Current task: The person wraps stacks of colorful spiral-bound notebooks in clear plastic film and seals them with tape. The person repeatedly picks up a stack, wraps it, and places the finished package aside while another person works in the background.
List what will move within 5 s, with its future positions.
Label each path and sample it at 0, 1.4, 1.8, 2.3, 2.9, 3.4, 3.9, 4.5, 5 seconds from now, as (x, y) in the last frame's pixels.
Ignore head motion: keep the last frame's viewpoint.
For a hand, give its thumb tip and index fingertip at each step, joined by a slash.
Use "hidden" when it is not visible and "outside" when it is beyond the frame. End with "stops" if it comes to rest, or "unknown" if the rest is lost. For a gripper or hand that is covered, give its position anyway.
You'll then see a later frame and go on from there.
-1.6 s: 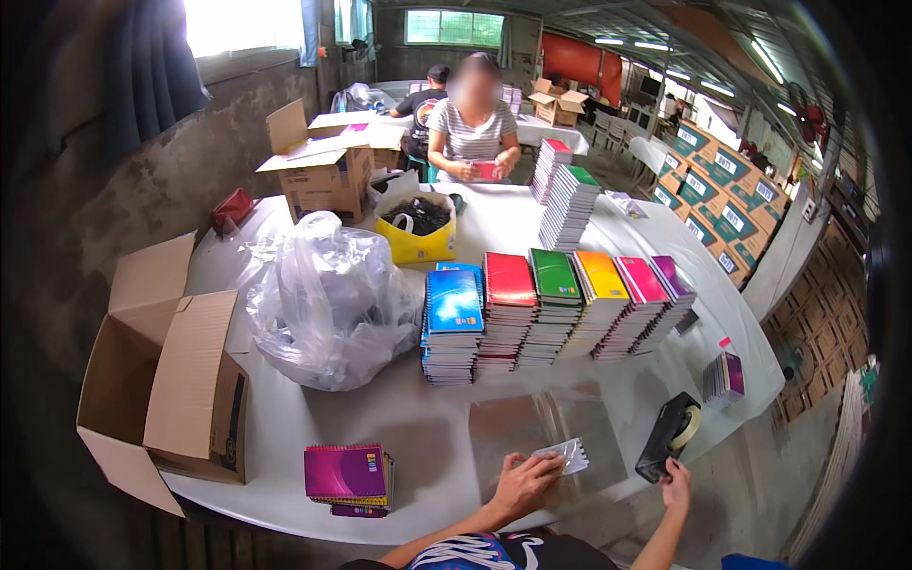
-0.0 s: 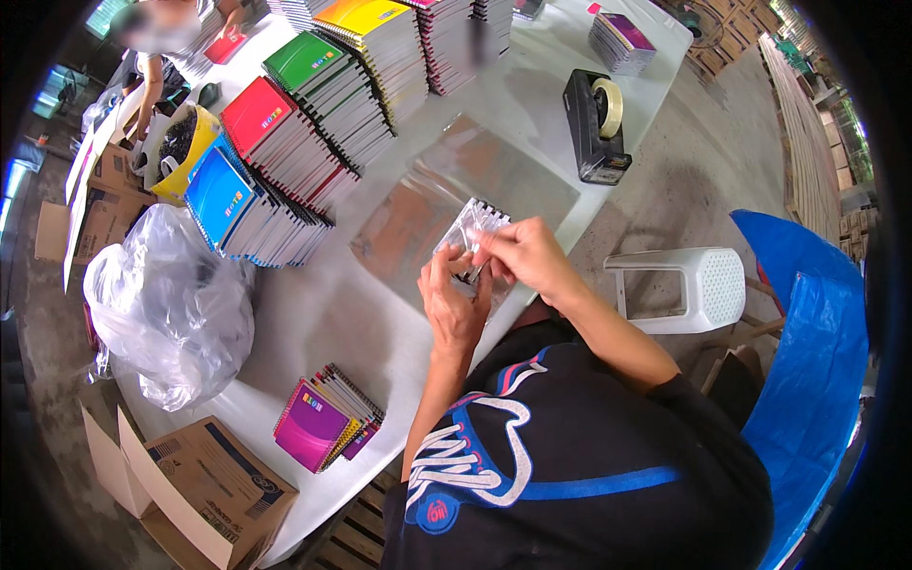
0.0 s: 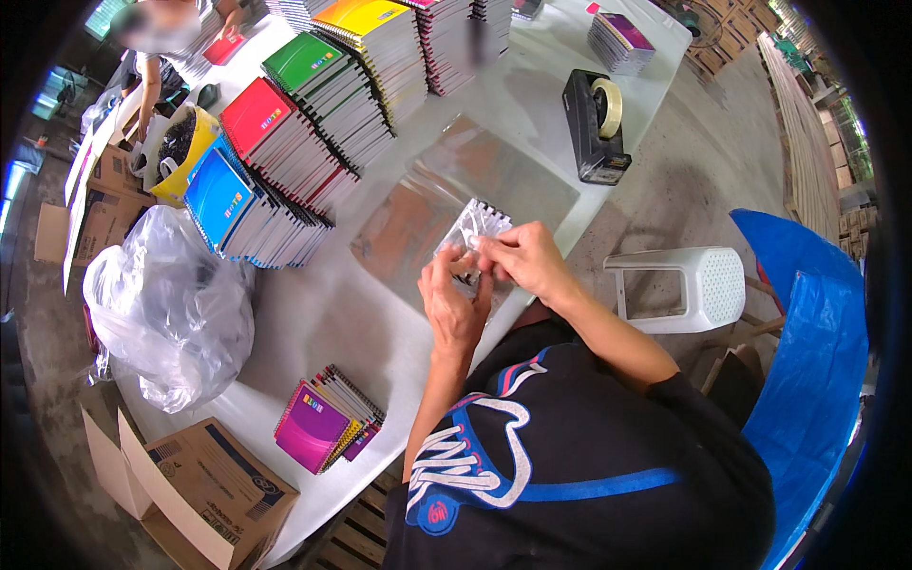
plastic-wrapped notebook bundle with purple cover: (473, 238) (648, 1) (615, 37) (617, 31) (627, 23) stops
spiral notebook stack with purple and blue covers: (316, 423) (316, 423) (316, 423) (316, 423) (316, 423) (316, 423) (316, 423) (318, 431) (433, 303)
right hand: (476, 237)/(486, 266) (676, 5)/outside (633, 29)/(625, 24) (640, 23)/(636, 17) (633, 8)/outside (493, 79)/(467, 74) (356, 370)/(336, 418) (334, 437)/(322, 450) (475, 299)/(415, 162)

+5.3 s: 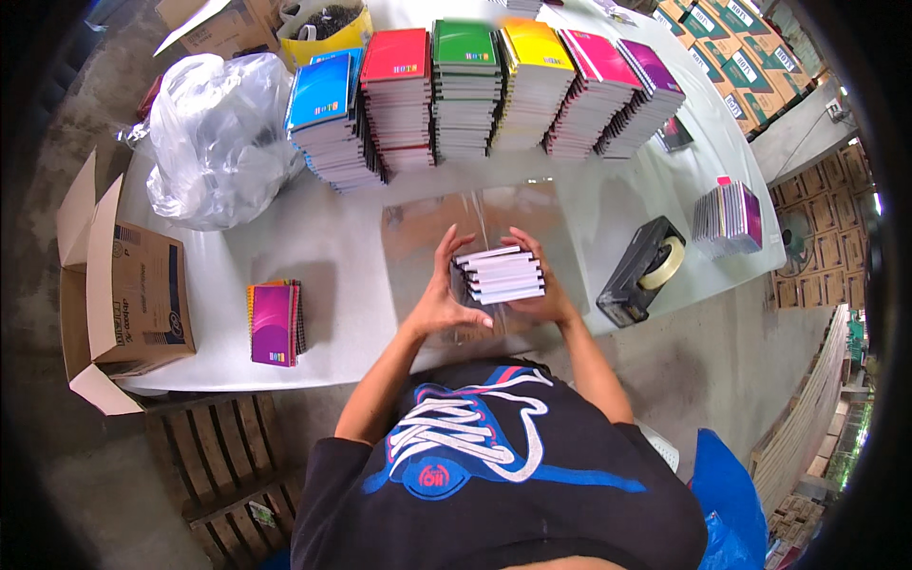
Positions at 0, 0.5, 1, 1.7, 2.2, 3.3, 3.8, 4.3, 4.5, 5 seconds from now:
spiral notebook stack with purple and blue covers: (502, 275) (492, 251) (486, 249) (488, 252) (486, 254) (480, 238) (480, 240) (483, 248) stops
clear plastic film sheet: hidden hidden hidden (480, 262) (481, 264) (485, 265) (486, 258) (486, 261) (495, 261) (506, 263)
left hand: (497, 322)/(462, 235) (509, 283)/(466, 236) (500, 278)/(464, 242) (450, 289)/(417, 265) (433, 270)/(374, 239) (487, 282)/(452, 211) (505, 294)/(467, 205) (481, 285)/(480, 239) stops
right hand: (497, 311)/(510, 234) (491, 292)/(494, 241) (501, 292)/(497, 245) (499, 254)/(494, 253) (498, 254)/(492, 254) (487, 252)/(513, 222) (485, 253)/(506, 214) (514, 262)/(540, 237) (536, 294)/(560, 271) (560, 264)/(571, 256)

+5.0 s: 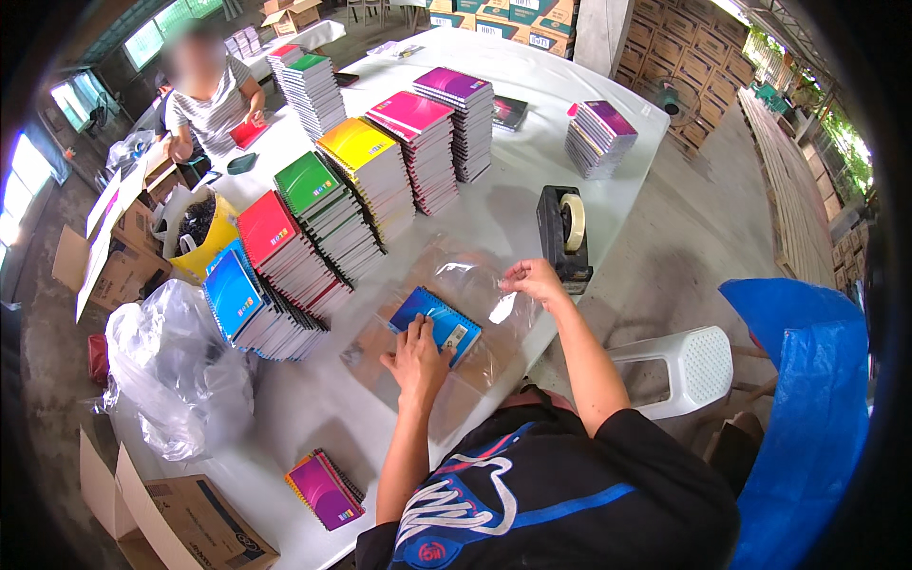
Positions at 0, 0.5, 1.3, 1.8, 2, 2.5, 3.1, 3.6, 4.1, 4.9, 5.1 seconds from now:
clear plastic film sheet: (459, 321) (455, 318) (447, 327) (449, 325) (450, 321) (443, 332) stops
left hand: (450, 353)/(425, 320) (448, 356)/(426, 317) (453, 352)/(444, 318) (466, 350)/(419, 321) (472, 343)/(424, 314) (475, 341)/(416, 313) (440, 338)/(423, 327) (437, 338)/(416, 317) (441, 338)/(419, 317) (441, 338)/(412, 315) (441, 339)/(399, 318)
right hand: (499, 288)/(502, 274) (501, 287)/(500, 284) (452, 317)/(410, 321) (451, 320)/(441, 320) (451, 321)/(441, 322) (447, 330)/(425, 331) (442, 325)/(385, 317) (583, 278)/(595, 268) (597, 259)/(588, 260) (428, 331)/(406, 262) (443, 317)/(434, 261)

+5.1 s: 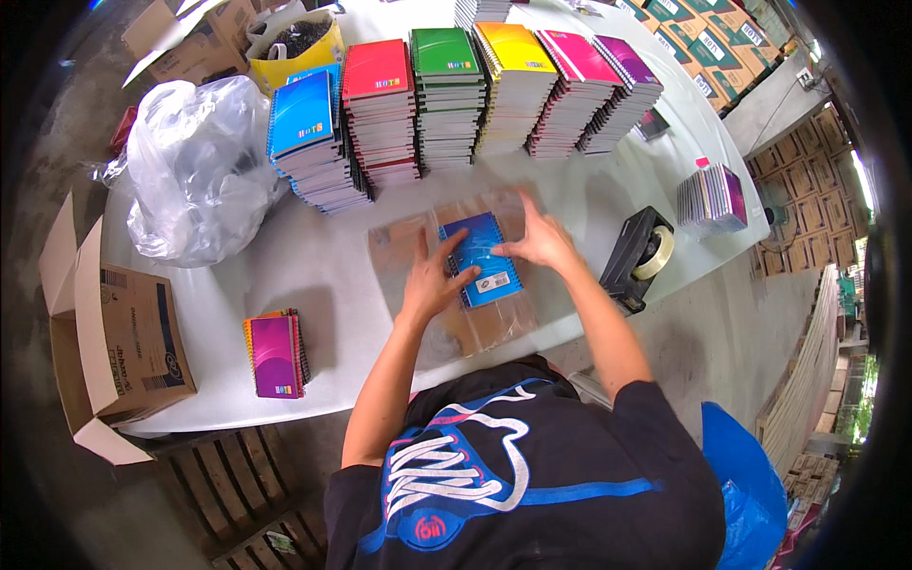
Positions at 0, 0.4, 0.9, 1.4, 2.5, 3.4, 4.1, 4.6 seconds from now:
left hand: (477, 273)/(450, 230) (509, 311)/(420, 261) (486, 339)/(420, 275) (456, 328)/(480, 285) (454, 329)/(486, 269) (433, 329)/(491, 279) (427, 331)/(491, 285) (489, 284)/(484, 274)
right hand: (491, 255)/(514, 201) (484, 292)/(507, 228) (487, 308)/(517, 236) (512, 312)/(513, 268) (509, 307)/(492, 276) (645, 306)/(638, 297) (486, 262)/(489, 182) (509, 287)/(511, 273)

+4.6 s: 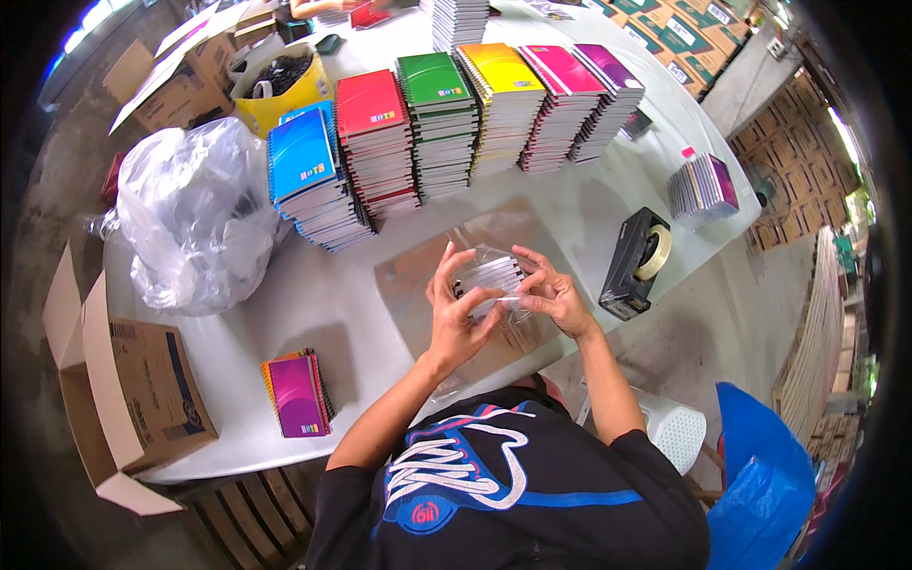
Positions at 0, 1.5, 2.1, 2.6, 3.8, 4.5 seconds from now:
spiral notebook stack with purple and blue covers: (490, 285) (492, 294) (492, 289) (492, 291) (499, 294) (508, 300)
clear plastic film sheet: (490, 286) (492, 294) (492, 289) (492, 291) (499, 294) (511, 299)
left hand: (501, 305)/(496, 296) (482, 280)/(480, 271) (490, 315)/(496, 294) (490, 316)/(498, 298) (493, 326)/(500, 290) (485, 343)/(473, 267)
right hand: (521, 305)/(521, 292) (495, 280)/(494, 267) (559, 314)/(547, 300) (649, 280)/(633, 285) (507, 306)/(504, 337) (533, 328)/(516, 289)

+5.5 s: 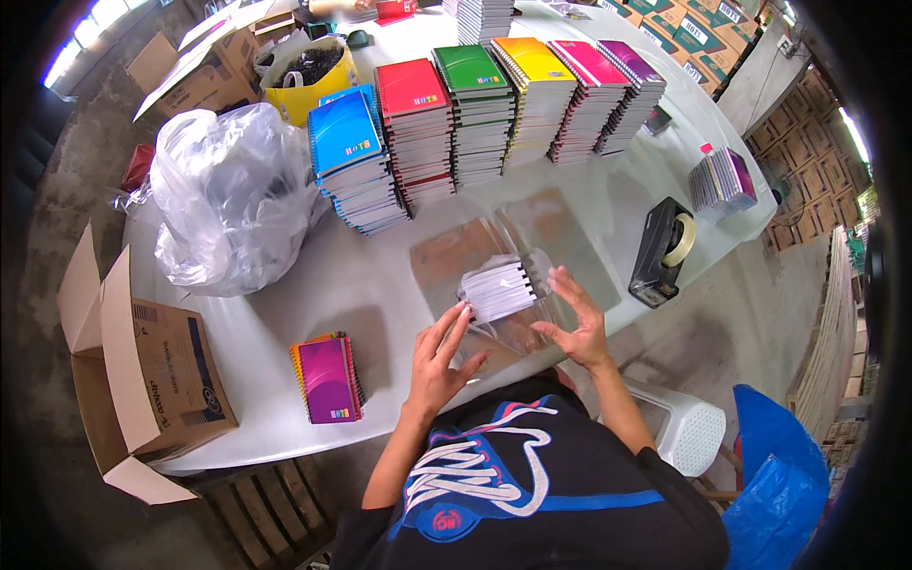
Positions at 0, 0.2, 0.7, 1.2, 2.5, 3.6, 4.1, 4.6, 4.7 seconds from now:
left hand: (486, 356)/(468, 310) (479, 357)/(462, 304) (469, 355)/(495, 301) (454, 350)/(500, 300) (449, 362)/(515, 307) (487, 329)/(486, 288) (480, 332)/(491, 285) (489, 332)/(494, 296) (493, 316)/(490, 291)
right hand: (533, 329)/(548, 282) (527, 323)/(529, 280) (529, 343)/(492, 317) (510, 278)/(498, 261) (613, 283)/(610, 270) (511, 307)/(510, 273) (522, 304)/(517, 300) (513, 275)/(523, 238) (534, 255)/(547, 211)

